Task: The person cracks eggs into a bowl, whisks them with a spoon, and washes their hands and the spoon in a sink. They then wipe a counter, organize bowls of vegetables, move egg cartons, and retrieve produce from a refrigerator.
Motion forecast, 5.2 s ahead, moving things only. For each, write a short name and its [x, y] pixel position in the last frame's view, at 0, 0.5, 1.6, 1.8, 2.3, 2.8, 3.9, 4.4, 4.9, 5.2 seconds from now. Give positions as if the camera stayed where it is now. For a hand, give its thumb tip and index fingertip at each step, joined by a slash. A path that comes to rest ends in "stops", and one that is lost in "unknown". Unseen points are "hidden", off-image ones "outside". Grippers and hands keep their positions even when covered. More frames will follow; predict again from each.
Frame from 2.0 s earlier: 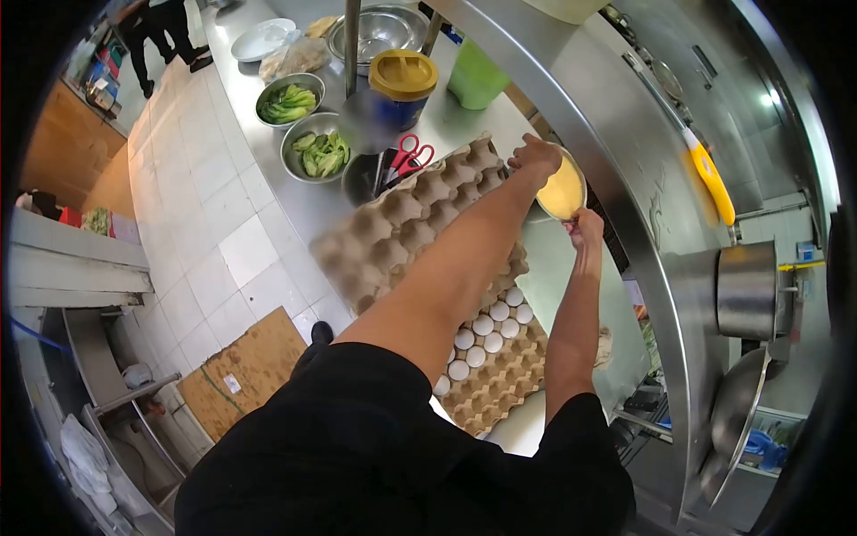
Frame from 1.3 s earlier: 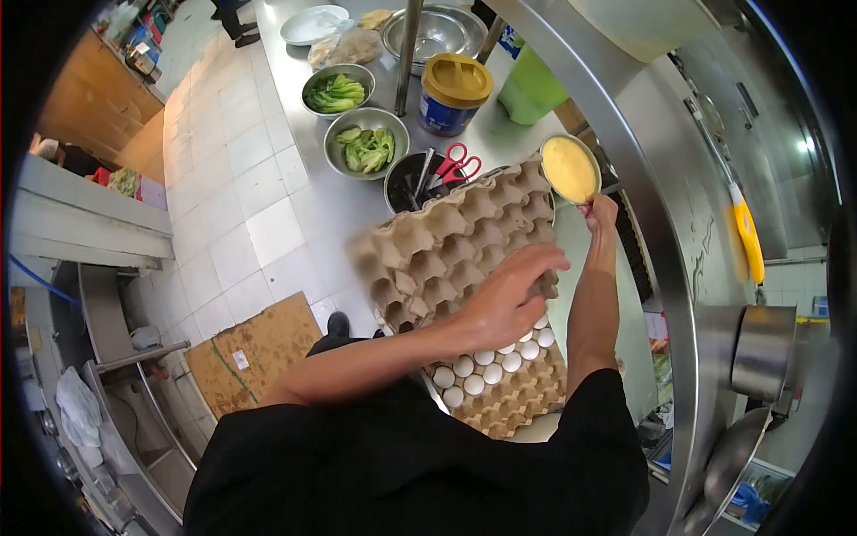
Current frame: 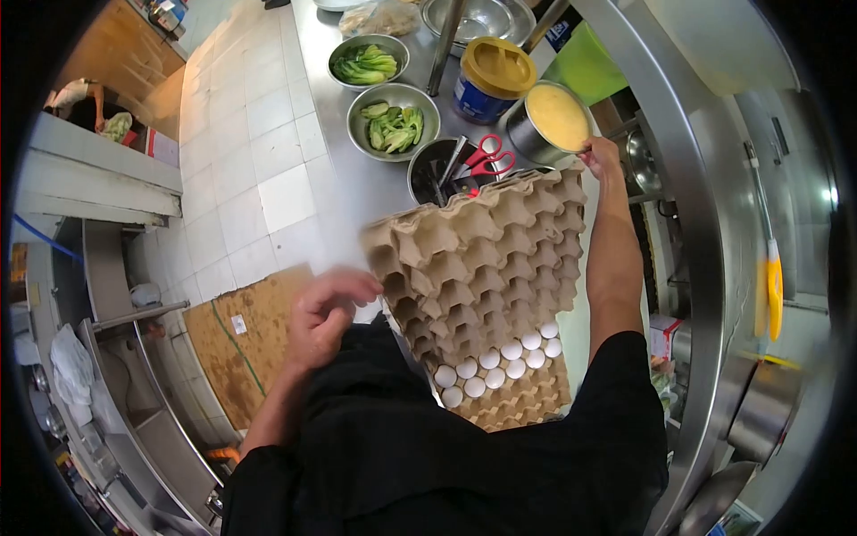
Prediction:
cardboard tray with white eggs: [509, 381] [509, 381] [509, 381] [507, 386] [502, 381] [438, 412] [426, 417] [449, 395] [451, 404] [451, 404]
left hand: [342, 314]/[370, 299] [325, 309]/[348, 293] [396, 254]/[409, 223] [405, 251]/[408, 218] [360, 251]/[348, 212] [390, 356]/[402, 369] [408, 412]/[409, 404] [442, 389]/[447, 383] [456, 377]/[458, 370] [444, 375]/[446, 365]
right hand: [582, 141]/[582, 140] [582, 128]/[581, 130] [459, 431]/[461, 424] [436, 418]/[437, 417] [461, 430]/[456, 426] [394, 456]/[392, 454] [406, 444]/[409, 439] [453, 419]/[454, 415] stops

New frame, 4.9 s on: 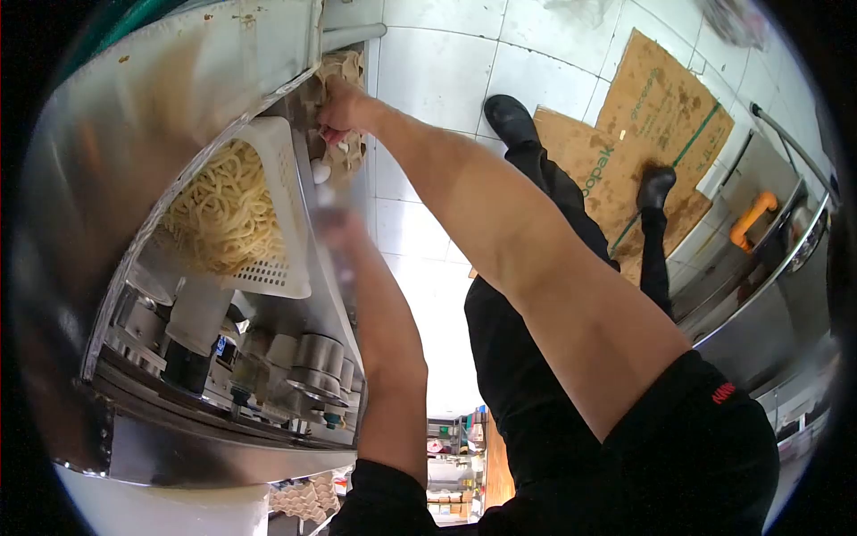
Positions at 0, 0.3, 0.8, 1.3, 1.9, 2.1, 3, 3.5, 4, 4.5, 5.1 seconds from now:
cardboard tray with white eggs: [339, 127] [334, 139] [336, 128] [335, 151] stops
empty cardboard egg tray: [303, 498] [303, 498] [303, 498] [303, 498] [303, 498] [289, 500] outside hidden hidden hidden hidden
empty cardboard egg tray: [324, 483] [324, 483] [324, 483] [324, 483] [324, 483] [325, 481] [531, 490] hidden hidden hidden hidden
left hand: [308, 214]/[307, 201] [329, 222]/[326, 215] [408, 290]/[412, 276] [433, 356]/[435, 347] [353, 517]/[351, 507] [328, 503]/[321, 480] [500, 529]/[483, 519] unknown
right hand: [321, 123]/[321, 113] [319, 124]/[336, 110] [316, 165]/[324, 172] [343, 160]/[363, 153] [506, 393]/[506, 382] [549, 403]/[554, 389] [742, 469]/[759, 449] unknown

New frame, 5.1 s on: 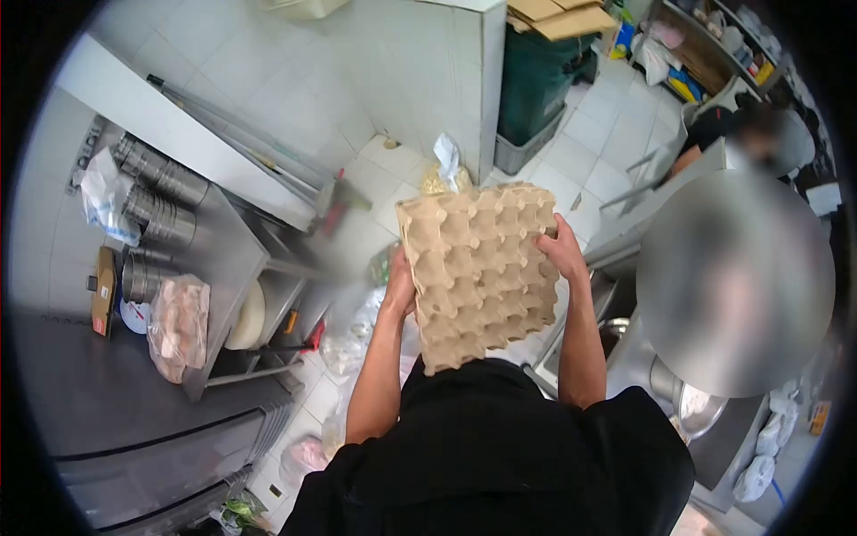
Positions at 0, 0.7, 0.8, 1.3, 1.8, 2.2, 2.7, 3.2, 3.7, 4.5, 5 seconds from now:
empty cardboard egg tray: [479, 273] [371, 89] [374, 12] outside hidden hidden hidden hidden hidden hidden hidden
empty cardboard egg tray: [474, 279] [382, 111] [388, 31] outside hidden hidden hidden hidden hidden hidden hidden
left hand: [425, 246]/[431, 233] [293, 131]/[302, 114] [287, 105]/[288, 93] [439, 250]/[427, 258] [431, 373]/[419, 378] [493, 479]/[491, 487] [556, 445]/[564, 446] [568, 448]/[574, 450] [567, 451]/[571, 453] [567, 455]/[572, 454] [568, 462]/[572, 458]
right hand: [537, 237]/[539, 220] [404, 53]/[421, 22] outside outside [399, 350]/[391, 357] [402, 377]/[405, 375] [356, 422]/[358, 426] [317, 413]/[319, 415] [361, 388]/[362, 387] [378, 415]/[378, 415] [406, 418]/[406, 417]

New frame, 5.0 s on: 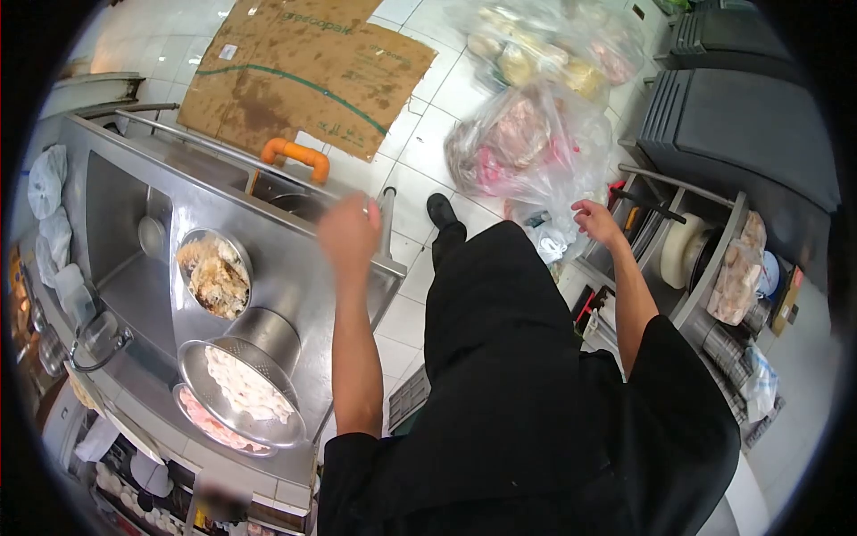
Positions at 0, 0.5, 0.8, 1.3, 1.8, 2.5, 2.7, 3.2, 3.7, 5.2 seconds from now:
left hand: [371, 201]/[365, 206] [369, 204]/[363, 201] [368, 205]/[362, 201] [369, 204]/[362, 207] [376, 211]/[369, 213] [275, 126]/[285, 124] [242, 106]/[249, 105] [103, 113]/[105, 113] [93, 298]/[87, 317] [84, 300]/[91, 295]
right hand: [578, 219]/[573, 210] [581, 232]/[577, 222] [577, 246]/[573, 238] [563, 213]/[558, 204] [486, 38]/[483, 43] outside outside outside [105, 59]/[106, 61] [92, 251]/[82, 251]

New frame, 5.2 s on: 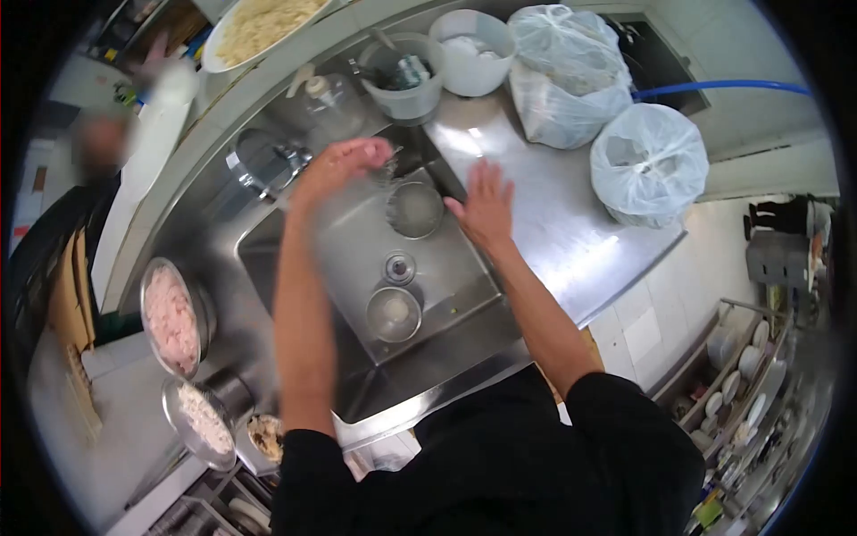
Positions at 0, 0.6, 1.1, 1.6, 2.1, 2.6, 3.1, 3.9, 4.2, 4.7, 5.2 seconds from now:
small steel bowl: [394, 314] [394, 314] [394, 314] [387, 315] [344, 242] [359, 252] [412, 208] stops
left hand: [382, 173]/[385, 177] [323, 252]/[331, 230] [332, 159]/[334, 157] [371, 215]/[368, 208] [356, 242]/[354, 236] [379, 320]/[378, 314] [365, 261]/[367, 258] [299, 161]/[311, 151] [445, 279]/[444, 285] [446, 322]/[434, 318] [590, 378]/[588, 383]
right hand: [453, 199]/[481, 165] [320, 228]/[319, 225] [322, 276]/[339, 242] [404, 309]/[407, 307] [373, 246]/[377, 244] [383, 251]/[384, 248] [332, 214]/[339, 213] [297, 201]/[296, 203] [429, 277]/[430, 279] [510, 360]/[507, 352] [607, 395]/[610, 390]

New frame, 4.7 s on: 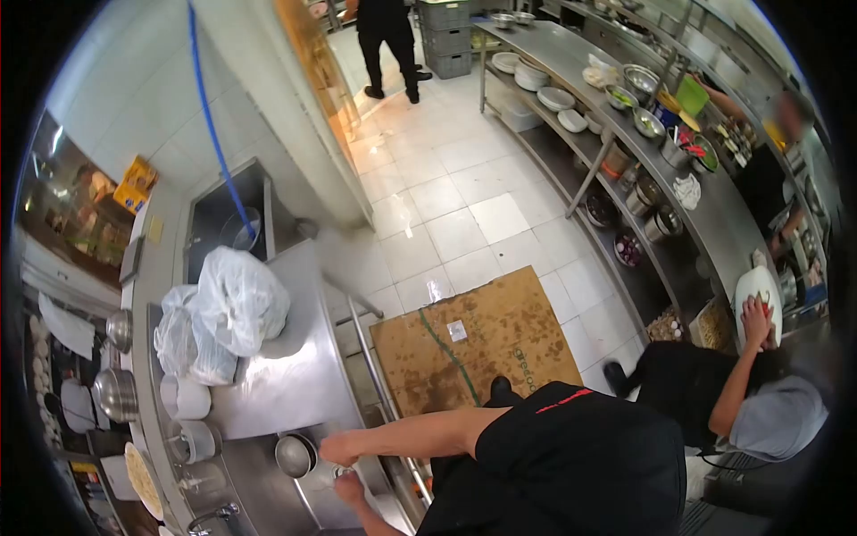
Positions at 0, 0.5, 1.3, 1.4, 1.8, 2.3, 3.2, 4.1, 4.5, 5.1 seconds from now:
white wiping cloth: [687, 192] [687, 192] [687, 192] [687, 192] [687, 192] [687, 192] [681, 192] [717, 181] [689, 174] [736, 243]
left hand: [355, 472]/[351, 479] [350, 410]/[347, 417] [437, 344]/[432, 339] [433, 344]/[430, 342] [495, 239]/[492, 235] [498, 284]/[488, 280] [593, 202]/[591, 207] [626, 210]/[619, 212] [589, 226]/[586, 231] [580, 191]/[575, 192]
right hand: [347, 457]/[342, 457] [393, 380]/[394, 372] [608, 409]/[607, 413] [609, 418]/[607, 424] [654, 391]/[653, 391] [625, 388]/[629, 379] [676, 193]/[677, 190] [715, 181]/[717, 171] [680, 187]/[678, 176] [730, 210]/[742, 209]

